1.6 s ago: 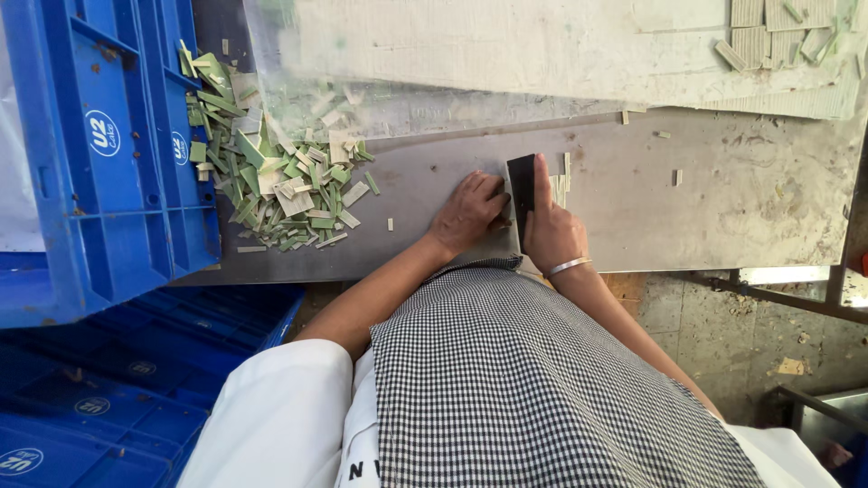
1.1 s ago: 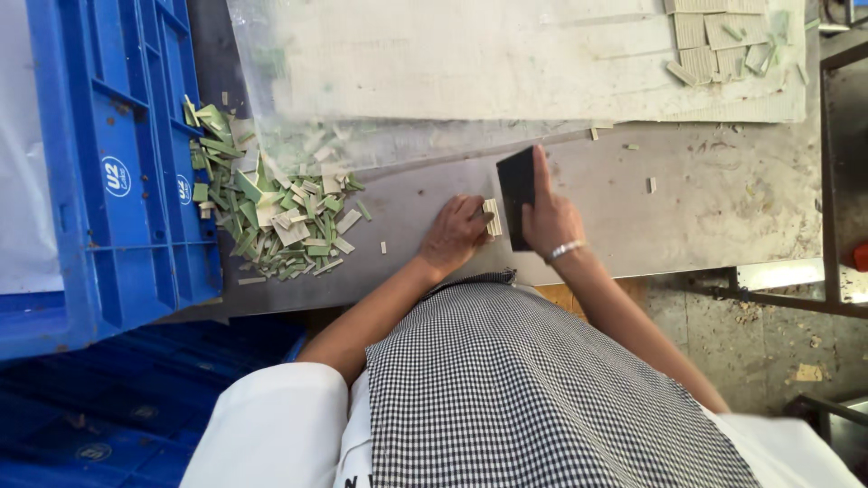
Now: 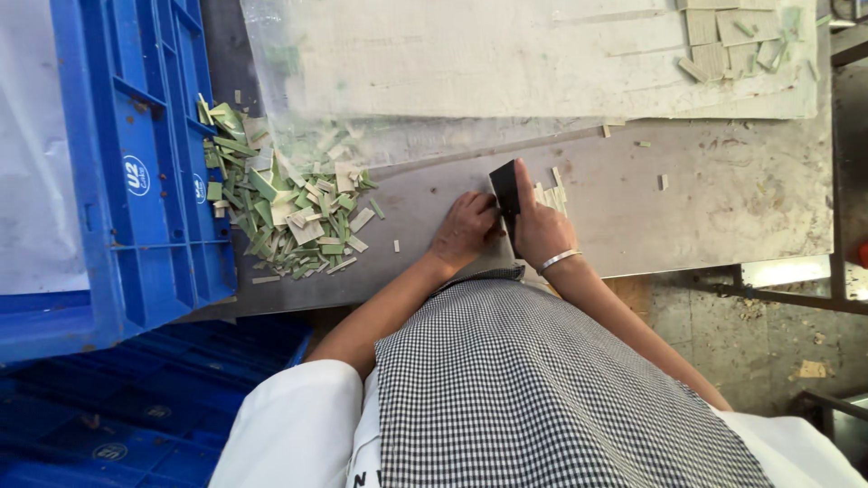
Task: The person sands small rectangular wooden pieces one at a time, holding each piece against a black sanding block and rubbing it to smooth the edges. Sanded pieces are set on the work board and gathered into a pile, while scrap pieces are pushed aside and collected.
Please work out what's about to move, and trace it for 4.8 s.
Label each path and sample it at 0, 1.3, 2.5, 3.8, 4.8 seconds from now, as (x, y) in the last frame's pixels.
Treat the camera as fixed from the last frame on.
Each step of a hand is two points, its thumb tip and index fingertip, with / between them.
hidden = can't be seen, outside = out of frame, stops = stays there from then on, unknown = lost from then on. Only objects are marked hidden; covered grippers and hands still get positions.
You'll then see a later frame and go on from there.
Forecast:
black rectangular scraper plate: (507, 199) (573, 200) (565, 149) (673, 171) (470, 175)
left hand: (498, 231)/(496, 218) (495, 241)/(501, 170) (571, 174)/(572, 129) (461, 134)/(443, 138) (386, 199)/(368, 171)
right hand: (522, 221)/(529, 164) (571, 200)/(605, 164) (540, 167)/(549, 123) (669, 187)/(678, 184) (482, 194)/(461, 169)

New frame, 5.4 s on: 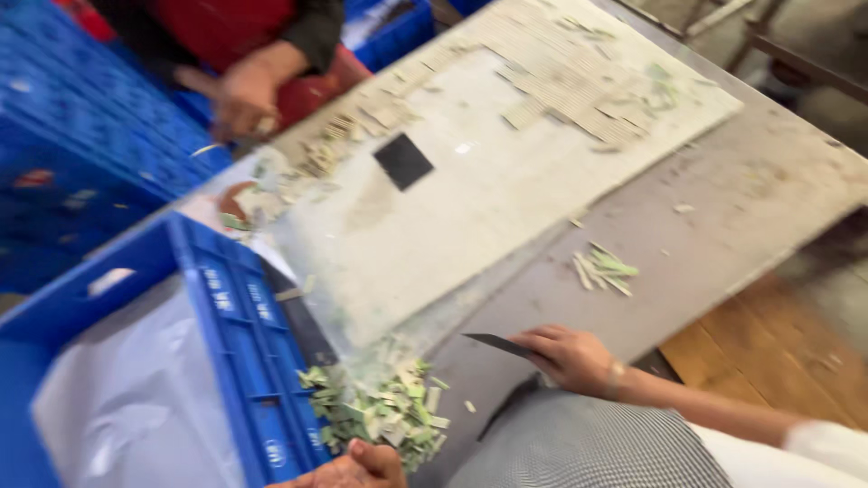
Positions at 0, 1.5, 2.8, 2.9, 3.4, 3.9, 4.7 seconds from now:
black rectangular scraper plate: (505, 346) hidden hidden hidden (497, 111) (506, 95) (525, 303)
ridged cream rectangular piece: hidden (524, 117) (387, 282) (383, 286) (508, 324) (507, 319) (495, 328)
ridged cream rectangular piece: hidden (532, 106) (391, 280) (385, 285) stops
left hand: (364, 389)/(311, 408) (538, 124)/(516, 88) (395, 275)/(356, 258) (392, 282)/(352, 264) (519, 330)/(499, 295) (519, 329)/(496, 297) (501, 346)/(485, 313)

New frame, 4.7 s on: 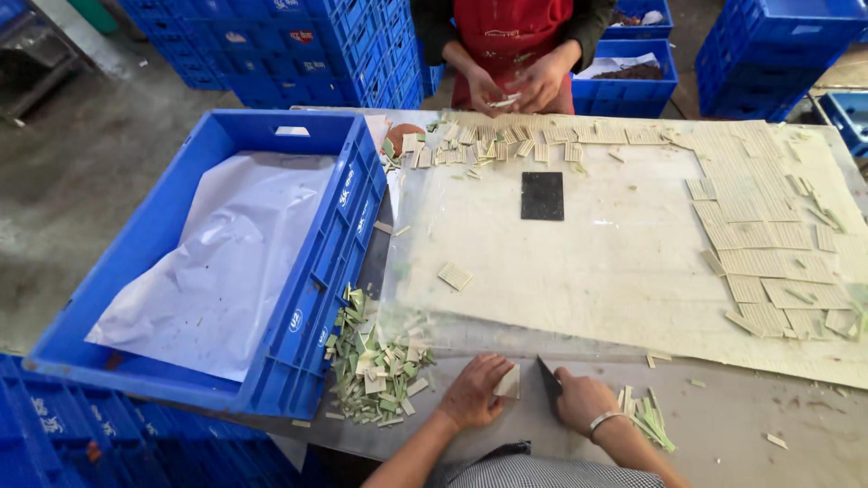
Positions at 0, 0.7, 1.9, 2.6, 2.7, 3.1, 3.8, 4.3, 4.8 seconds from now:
black rectangular scraper plate: (549, 386) (564, 382) (562, 429) (565, 429) (561, 428) (555, 429) (556, 425) (553, 428) (568, 410)
ridged cream rectangular piece: (507, 382) (515, 386) (543, 420) (544, 420) (540, 419) (536, 425) (535, 424) (534, 426) (534, 419)
left hand: (501, 400)/(510, 364) (510, 406)/(513, 371) (535, 449)/(544, 415) (536, 448)/(545, 416) (535, 448)/(545, 417) (535, 453)/(545, 418) (536, 454)/(542, 421) stops
right hand: (568, 396)/(563, 378) (575, 397)/(577, 385) (578, 453)/(588, 388) (583, 445)/(596, 381) (575, 452)/(590, 389) (570, 456)/(580, 395) (569, 447)/(584, 385) (567, 456)/(579, 394) (579, 423)/(595, 363)

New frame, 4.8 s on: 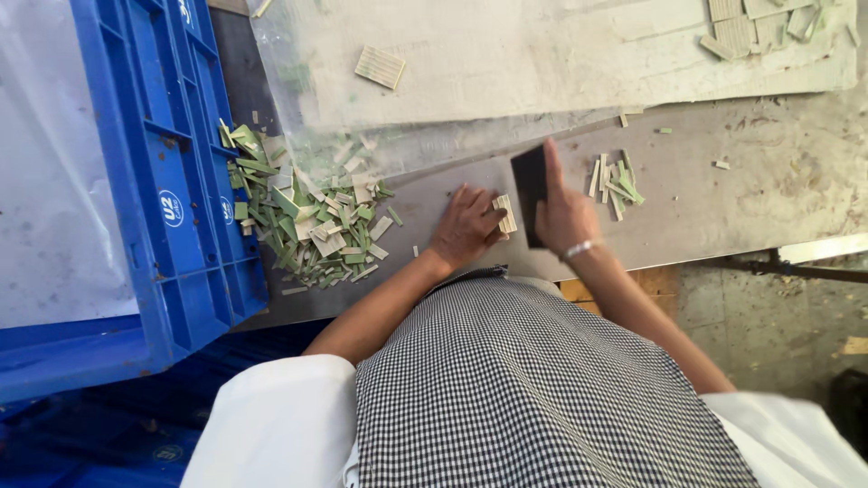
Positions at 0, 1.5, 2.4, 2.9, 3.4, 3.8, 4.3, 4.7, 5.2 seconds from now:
black rectangular scraper plate: (532, 194) (507, 207) (581, 248) (560, 213) (541, 181) (539, 206) (527, 178) (518, 182) (543, 163)
ridged cream rectangular piece: (505, 214) (498, 218) (576, 186) stops
ridged cream rectangular piece: (380, 66) (380, 66) (380, 66) (378, 83) (475, 192) (478, 206) (482, 199) (469, 199) (469, 199)
left hand: (503, 241)/(502, 212) (500, 232)/(494, 213) (473, 86)/(499, 54) (387, 84)/(382, 58) (485, 194)/(483, 163) (483, 222)/(478, 189) (483, 229)/(494, 193) (361, 155)/(365, 131) (458, 229)/(451, 182)
right hand: (542, 202)/(558, 138) (519, 226)/(526, 166) (586, 266)/(612, 211) unknown

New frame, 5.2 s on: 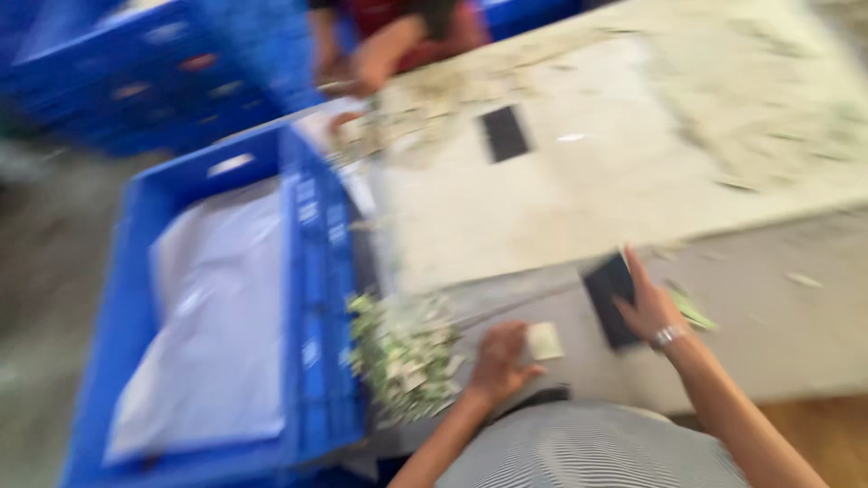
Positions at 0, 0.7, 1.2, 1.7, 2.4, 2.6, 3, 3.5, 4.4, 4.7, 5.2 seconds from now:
black rectangular scraper plate: (613, 300) (530, 321) (599, 314) (606, 333) (581, 340) (584, 329) (580, 330) (589, 344) (577, 345) (567, 321) (566, 342)
ridged cream rectangular piece: (544, 340) (554, 339) (560, 337) (563, 337) (563, 329) (562, 326) (562, 322) (562, 333) (561, 345) stops
left hand: (538, 369)/(523, 324) (546, 363)/(537, 324) (558, 360)/(551, 322) (565, 362)/(556, 327) (569, 360)/(563, 337) (570, 356)/(570, 323) (571, 355)/(568, 323) (564, 357)/(562, 327) (563, 365)/(557, 331) stops
right hand: (623, 293)/(643, 239) (542, 312)/(540, 295) (605, 317)/(619, 292) (618, 354)/(619, 303) (598, 343)/(589, 294) (597, 332)/(587, 283) (593, 340)/(579, 291) (607, 333)/(596, 285) (593, 355)/(588, 298) (586, 329)/(577, 275) (585, 356)/(574, 300)

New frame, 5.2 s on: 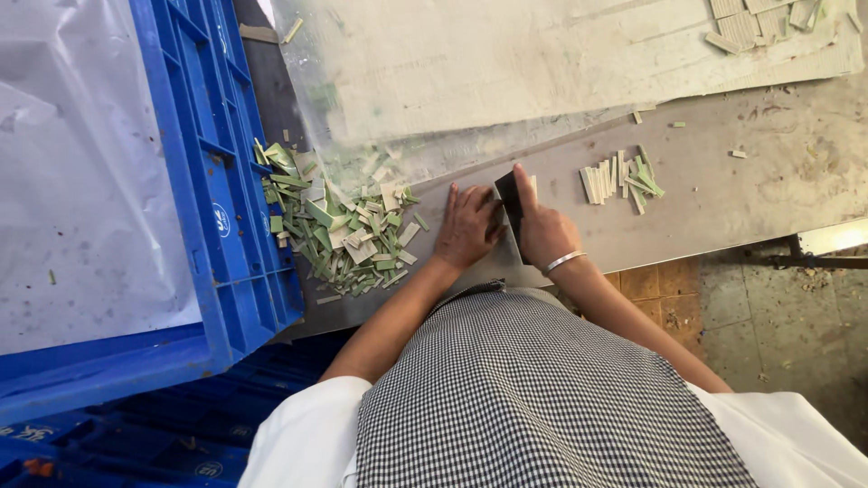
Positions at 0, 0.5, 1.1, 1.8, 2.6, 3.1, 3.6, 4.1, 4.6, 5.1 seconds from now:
black rectangular scraper plate: (511, 209) (516, 213) (507, 185) (512, 209) (510, 209) (490, 208) hidden hidden hidden hidden
ridged cream rectangular piece: (499, 211) (499, 212) (498, 211) (496, 209) (496, 214) (528, 201) (560, 187) (572, 187) (572, 187) hidden
left hand: (502, 230)/(499, 201) (502, 232)/(500, 202) (504, 232)/(498, 203) (502, 230)/(499, 202) (503, 232)/(497, 206) (488, 229)/(487, 201) (540, 205)/(545, 167) (498, 253)/(497, 252) (554, 178)/(556, 151) (453, 107)/(451, 80)
right hand: (527, 222)/(528, 164) (533, 224)/(533, 167) (522, 196)/(519, 137) (525, 218)/(526, 160) (526, 213)/(526, 153) (506, 223)/(498, 169) (555, 272)/(527, 231) (553, 300)/(541, 259) (498, 218)/(484, 187) (554, 204)/(548, 149)

